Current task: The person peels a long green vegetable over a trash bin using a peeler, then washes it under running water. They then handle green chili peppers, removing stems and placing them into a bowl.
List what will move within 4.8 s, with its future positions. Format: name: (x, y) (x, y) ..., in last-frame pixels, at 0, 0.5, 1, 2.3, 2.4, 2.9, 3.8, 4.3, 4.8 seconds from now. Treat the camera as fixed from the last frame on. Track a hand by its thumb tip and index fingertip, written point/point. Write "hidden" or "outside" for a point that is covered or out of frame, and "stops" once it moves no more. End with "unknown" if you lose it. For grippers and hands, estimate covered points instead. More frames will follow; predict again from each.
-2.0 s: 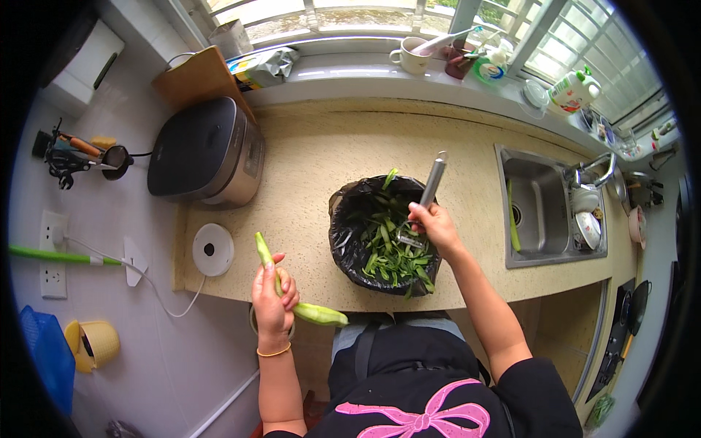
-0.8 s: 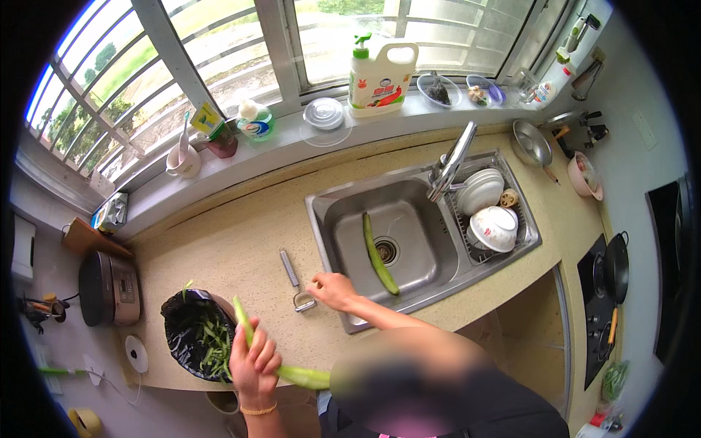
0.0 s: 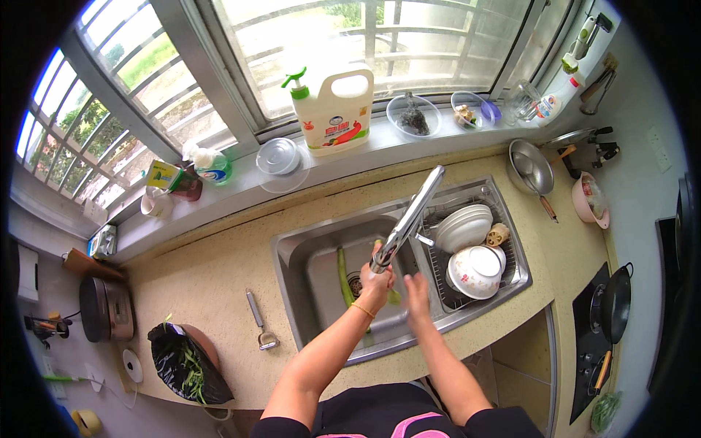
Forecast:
peeled green gourd with a thick end: (386, 283) (382, 236) (371, 258) (359, 307) (348, 312) (342, 298) hidden hidden hidden
cleaver with wooden handle: (596, 90) (596, 90) (596, 90) (596, 90) (596, 90) (596, 90) (596, 83) (613, 84) (619, 91)
chrome faucet with lever: (410, 219) (410, 219) (410, 219) (406, 220) (404, 211) (418, 202) stops
left hand: (384, 258)/(389, 259) (336, 278)/(341, 278) (334, 278)/(345, 276) (359, 289)/(359, 290) (351, 292)/(352, 294) (348, 294)/(344, 289) (345, 309)/(353, 311) (369, 295)/(372, 297) (370, 305)/(374, 305)
right hand: (405, 275)/(406, 276) (367, 269)/(363, 266) (383, 271)/(394, 259) (417, 231)/(416, 236) (418, 226)/(419, 232) (426, 289)/(425, 273) (582, 87)/(586, 93) (595, 73)/(597, 82) (601, 87)/(606, 95)

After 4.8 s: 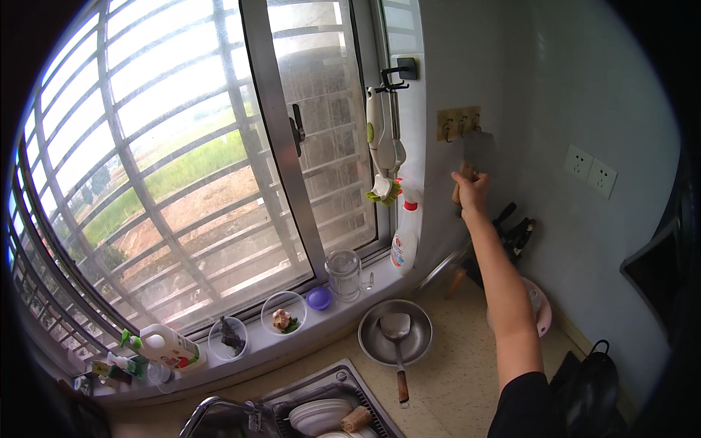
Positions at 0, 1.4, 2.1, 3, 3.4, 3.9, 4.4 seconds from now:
peeled green gourd with a thick end: hidden hidden hidden hidden outside outside (383, 338)
thin peeled gourd piece: hidden hidden hidden hidden outside outside (373, 343)
cleaver with wooden handle: (475, 155) hidden hidden hidden outside outside outside

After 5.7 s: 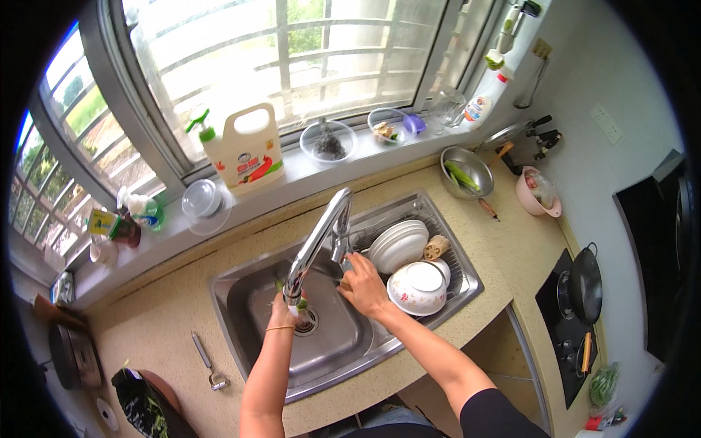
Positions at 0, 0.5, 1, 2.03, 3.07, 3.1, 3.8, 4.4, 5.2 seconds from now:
long peeled green gourd: (289, 296) (281, 346) (276, 370) outside (159, 437) (159, 435) (155, 433) (484, 209) (476, 189)
cleaver with wooden handle: (348, 274) (328, 266) (340, 311) (170, 428) (144, 431) (139, 431) (163, 404) (511, 313) (522, 297)
left hand: (286, 284)/(294, 286) (275, 342)/(289, 343) (268, 374)/(281, 366) outside/(157, 428) outside outside outside (478, 194)/(477, 206) (457, 184)/(456, 183)
right hand: (342, 286)/(350, 278) (346, 282)/(357, 276) (361, 330)/(373, 325) (193, 426)/(189, 423) outside/(162, 435) outside/(160, 437) (193, 425)/(199, 420) (501, 343)/(501, 337) (517, 315)/(518, 323)

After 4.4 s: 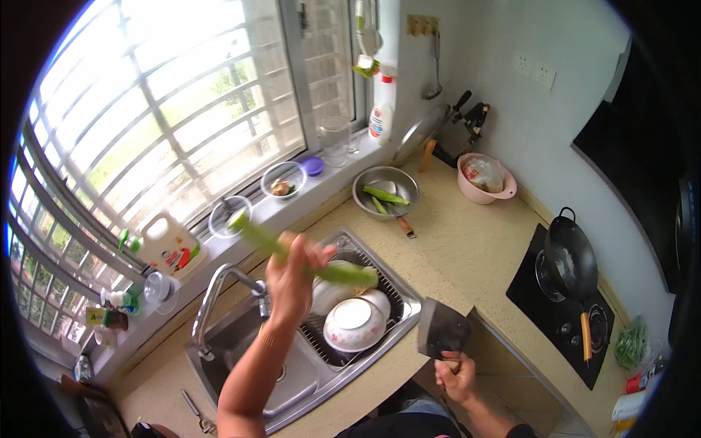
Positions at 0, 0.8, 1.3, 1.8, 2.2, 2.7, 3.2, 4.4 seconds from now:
peeled green gourd with a thick end: (386, 195) (384, 208) (365, 168) (247, 406) outside outside outside (385, 221)
long peeled green gourd: (301, 258) (395, 201) stops
cleaver with wooden handle: (444, 332) (484, 282) (477, 279) (259, 391) outside outside outside (476, 302)
left hand: (296, 243)/(304, 253) (385, 201)/(385, 200) (375, 171)/(371, 161) (228, 402)/(230, 381) outside outside outside (381, 217)/(382, 214)
right hand: (436, 367)/(439, 359) (477, 321)/(479, 330) (473, 316)/(475, 328) (317, 381)/(317, 375) outside outside outside (471, 338)/(473, 334)

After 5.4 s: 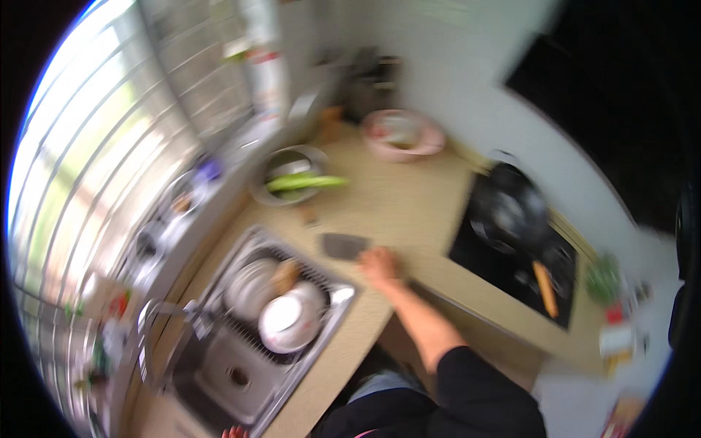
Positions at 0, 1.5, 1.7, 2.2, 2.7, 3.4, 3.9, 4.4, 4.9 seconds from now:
cleaver with wooden handle: (347, 247) (361, 256) stops
thin pale green tie strip: hidden hidden hidden (610, 270) (615, 263) (623, 259) (619, 268) (625, 271) (616, 271)
left hand: outside/(233, 429) (587, 324)/(585, 323) (610, 292)/(609, 290) (605, 280)/(603, 277) (611, 278)/(611, 277) (618, 275)/(620, 273) (619, 277)/(620, 276) (623, 273)/(623, 270) (618, 271)/(616, 270)
right hand: (366, 266)/(369, 260) (609, 335)/(609, 331) (617, 311)/(617, 307) (606, 282)/(607, 278) (611, 277)/(611, 277) (615, 274)/(616, 274) stops

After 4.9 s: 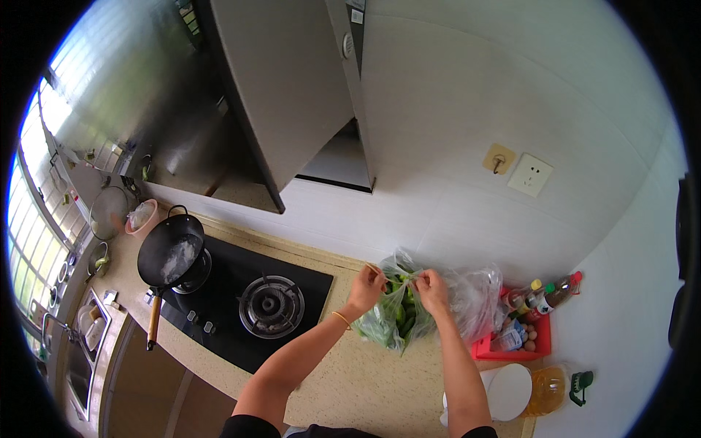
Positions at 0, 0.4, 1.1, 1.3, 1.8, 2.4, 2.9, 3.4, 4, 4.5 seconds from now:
plastic bag of green vegetables: (394, 303) (395, 306) (395, 307) (398, 306) (397, 306) (398, 312) (396, 319) (350, 351) hidden hidden
thin pale green tie strip: (400, 276) (414, 267) (395, 257) (431, 257) (434, 285) hidden hidden hidden outside hidden
left hand: (385, 276)/(382, 277) (412, 275)/(398, 281) (360, 262)/(377, 260) (413, 292)/(414, 280) (421, 285)/(420, 276) (425, 290)/(424, 286) (356, 333)/(355, 325) outside unknown
right hand: (421, 278)/(422, 278) (412, 283)/(413, 282) (431, 292)/(436, 283) (444, 292)/(450, 284) (455, 296)/(461, 291) (424, 275)/(425, 284) (424, 276)/(424, 274) (339, 355)/(337, 348) outside unknown

